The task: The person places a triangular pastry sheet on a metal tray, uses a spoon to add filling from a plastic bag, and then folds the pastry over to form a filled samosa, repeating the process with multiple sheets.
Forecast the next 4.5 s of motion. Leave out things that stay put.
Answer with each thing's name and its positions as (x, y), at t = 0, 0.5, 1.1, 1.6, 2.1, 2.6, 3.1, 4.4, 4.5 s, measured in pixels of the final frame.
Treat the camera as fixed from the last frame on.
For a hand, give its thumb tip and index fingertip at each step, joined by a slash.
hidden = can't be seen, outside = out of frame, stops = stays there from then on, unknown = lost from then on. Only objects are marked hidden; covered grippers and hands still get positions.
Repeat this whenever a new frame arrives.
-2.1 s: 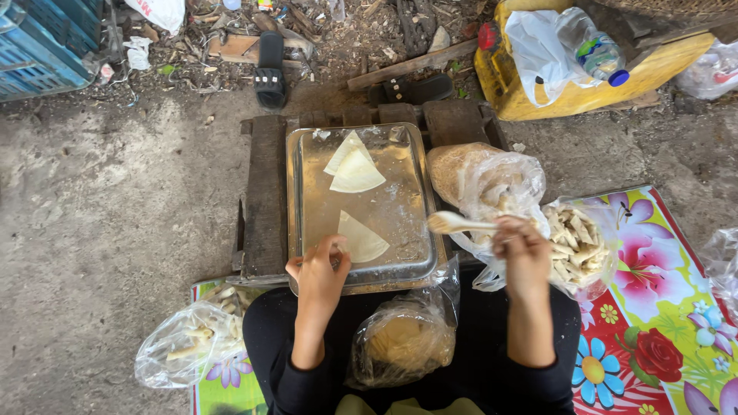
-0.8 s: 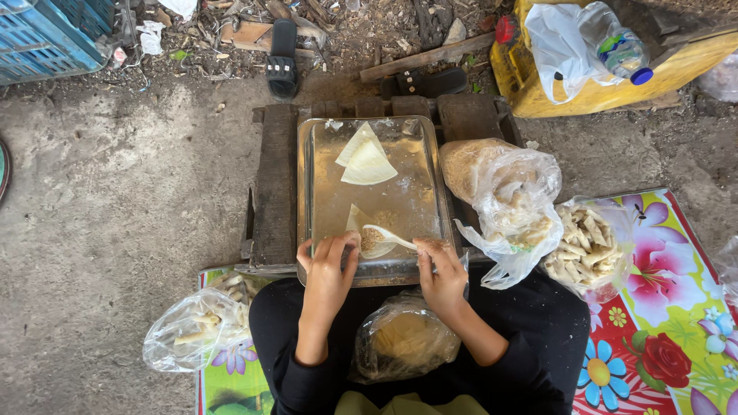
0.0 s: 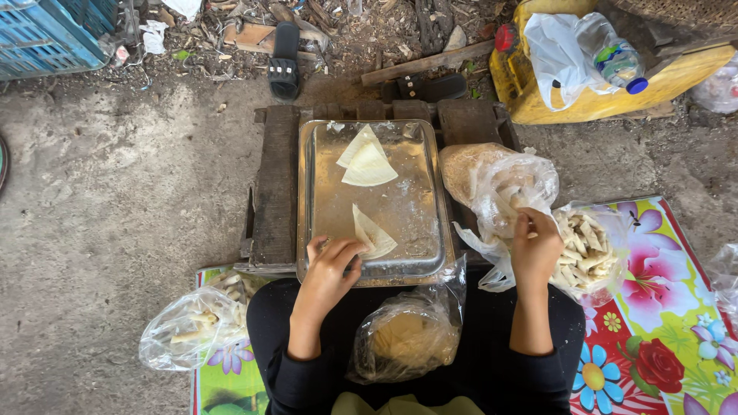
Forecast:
triangular pastry sheet: (371, 235) (368, 232) (359, 232) (354, 233) (354, 236) (353, 231) (349, 228) (349, 222) (350, 220)
left hand: (358, 261)/(362, 249) (357, 249)/(358, 243) (357, 260)/(358, 249) (350, 240)/(347, 236) (349, 234)/(347, 231) (348, 235)/(348, 230) (345, 231)/(345, 226) (348, 229)/(343, 220) (348, 229)/(342, 220)
right hand: (524, 216)/(525, 207) (394, 269)/(388, 260) (374, 262)/(366, 243) (361, 237)/(362, 232) (358, 231)/(358, 229) (355, 233)/(359, 229) (359, 233)/(358, 225) (359, 223)/(355, 217) (360, 222)/(355, 216)

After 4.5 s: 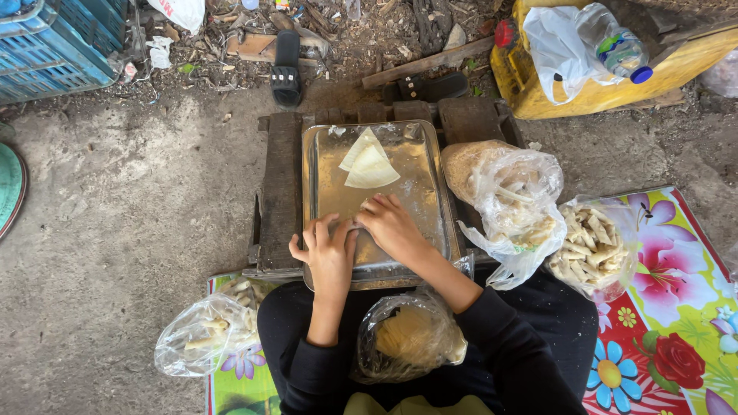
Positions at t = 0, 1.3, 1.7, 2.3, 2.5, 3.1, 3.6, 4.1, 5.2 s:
white plastic spoon: hidden hidden hidden hidden hidden (518, 203) (515, 203) (514, 197) (430, 244)
triangular pastry sheet: (356, 226) (352, 219) (351, 212) (225, 279) hidden hidden hidden hidden hidden
triangular pastry sheet: (372, 171) (372, 171) (372, 171) (372, 171) (372, 171) (372, 171) (379, 169) (409, 236) (398, 234)
left hand: (354, 234)/(349, 226) (351, 233)/(344, 218) (352, 229)/(344, 211) (224, 293)/(214, 290) (193, 347)/(179, 348) (361, 209)/(360, 201) (377, 185)/(375, 181) (405, 270)/(398, 254) (385, 265)/(380, 254)
right hand: (366, 227)/(362, 221) (361, 220)/(357, 213) (355, 216)/(353, 204) (587, 239)/(591, 224) (590, 237)/(588, 233) (529, 218)/(537, 201) (525, 205)/(527, 201) (537, 203)/(534, 198) (463, 250)/(458, 244)

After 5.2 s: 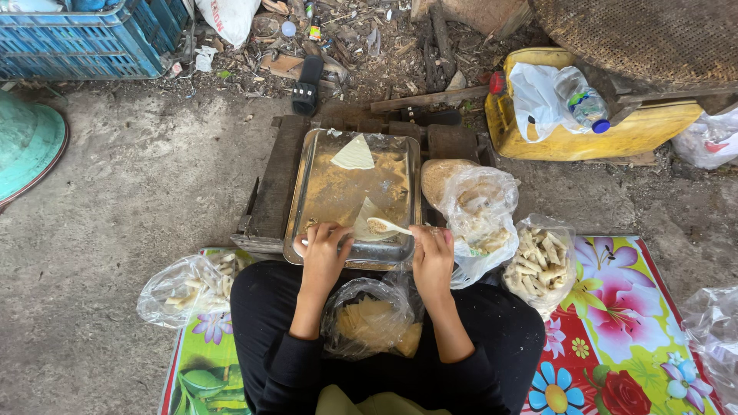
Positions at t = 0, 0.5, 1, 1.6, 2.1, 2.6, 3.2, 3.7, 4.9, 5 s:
white plastic spoon: (392, 227) (407, 215) (473, 214) stops
left hand: (352, 242)/(349, 231) (353, 237)/(350, 233) (368, 233)/(369, 221) (368, 245)/(369, 236) (366, 253)/(369, 239) (366, 253)/(368, 241) (364, 231)/(364, 226) (361, 230)/(362, 226) (360, 231)/(361, 219) (361, 230)/(361, 219)
right hand: (418, 234)/(414, 228) (435, 229)/(434, 223) (492, 226)/(489, 219) (408, 255)/(400, 251) (384, 251)/(383, 234) (374, 254)/(376, 235) (371, 231)/(373, 228) (367, 230)/(372, 227) (369, 226)/(372, 222) (368, 226)/(371, 220)

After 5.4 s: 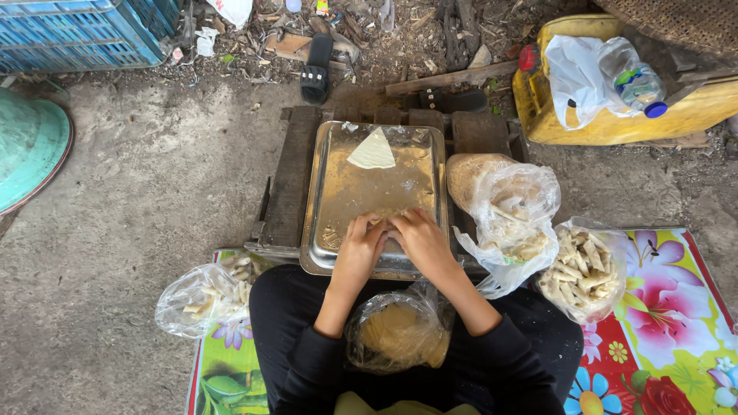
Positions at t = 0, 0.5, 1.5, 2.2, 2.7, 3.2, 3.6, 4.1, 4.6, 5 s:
white plastic spoon: (509, 214) (509, 214) (509, 214) (509, 214) (509, 218) (510, 222) (513, 218) (511, 216) (535, 217) (492, 234)
triangular pastry sheet: (374, 152) (374, 152) (374, 152) (374, 152) (374, 152) (374, 152) (381, 151) (410, 219) (411, 245) (409, 243)
left hand: (384, 238)/(384, 222) (386, 239)/(384, 221) (382, 236)/(381, 215) (381, 225)/(378, 211) (204, 315)/(191, 310) (338, 225)/(339, 214) (372, 166)/(372, 164) (402, 229)/(399, 226) (391, 265)/(389, 253) (390, 263)/(390, 257)
right hand: (393, 232)/(394, 223) (396, 230)/(395, 223) (394, 220)/(391, 210) (452, 237)/(436, 198) (577, 252)/(573, 228) (523, 231)/(526, 222) (525, 226)/(530, 222) (516, 215)/(518, 216) (565, 229)/(561, 231) (529, 249)/(524, 248)

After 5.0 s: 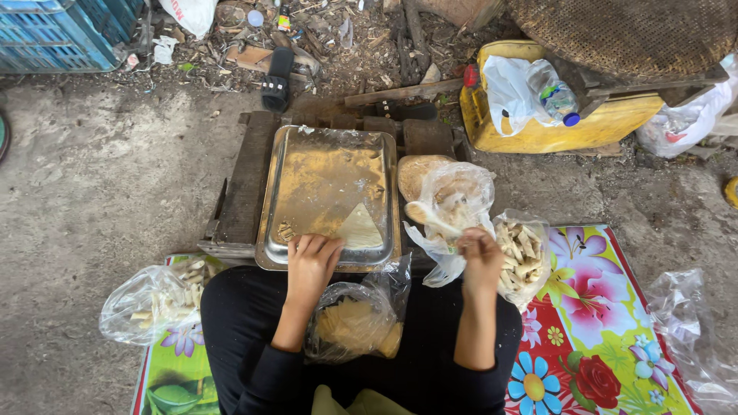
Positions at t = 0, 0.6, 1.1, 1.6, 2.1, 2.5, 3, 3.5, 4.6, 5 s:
white plastic spoon: (436, 221) (377, 233) (438, 215) (449, 210) stops
left hand: (340, 248)/(340, 241) (343, 248)/(343, 237) (350, 252)/(351, 236) (351, 249)/(351, 240) (352, 254)/(354, 242) (350, 248)/(350, 238) (346, 240)/(347, 233) (350, 226)/(348, 223) (343, 233)/(347, 225) (346, 231)/(348, 222)
right hand: (469, 235)/(464, 234) (404, 240)/(409, 238) (465, 231)/(461, 232) (455, 232)/(455, 227) (378, 254)/(377, 242) (373, 257)/(374, 242) (356, 242)/(361, 235) (352, 232)/(356, 226) (358, 227)/(359, 224) (363, 228)/(361, 223)

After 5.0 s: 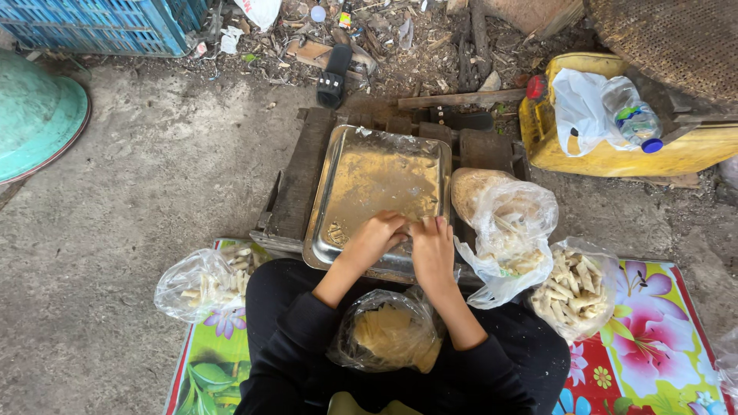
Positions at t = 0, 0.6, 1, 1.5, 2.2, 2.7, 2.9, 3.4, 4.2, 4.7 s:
triangular pastry sheet: (407, 229) (411, 228) (411, 224) (411, 219) (412, 218) (410, 216) (410, 212) (403, 213) hidden hidden
clear plastic bag partly filled with rolled pastries: (206, 282) (206, 282) (206, 282) (206, 282) (206, 282) (206, 282) (206, 282) (206, 282) (206, 279) (217, 256)
left hand: (402, 237)/(405, 228) (406, 231)/(404, 224) (405, 225)/(405, 220) (405, 224)/(404, 219) (405, 226)/(407, 215) (404, 229)/(407, 212) (404, 227)/(407, 212) (391, 218)/(394, 206) (180, 296)/(161, 294) (191, 262)/(191, 263)
right hand: (419, 235)/(417, 230) (414, 233)/(415, 224) (413, 230)/(415, 225) (414, 223)/(415, 218) (413, 222)/(416, 218) (416, 218)/(415, 214) (418, 219)/(416, 213) (498, 232)/(500, 216) (570, 258)/(575, 242) (580, 267)/(586, 252)

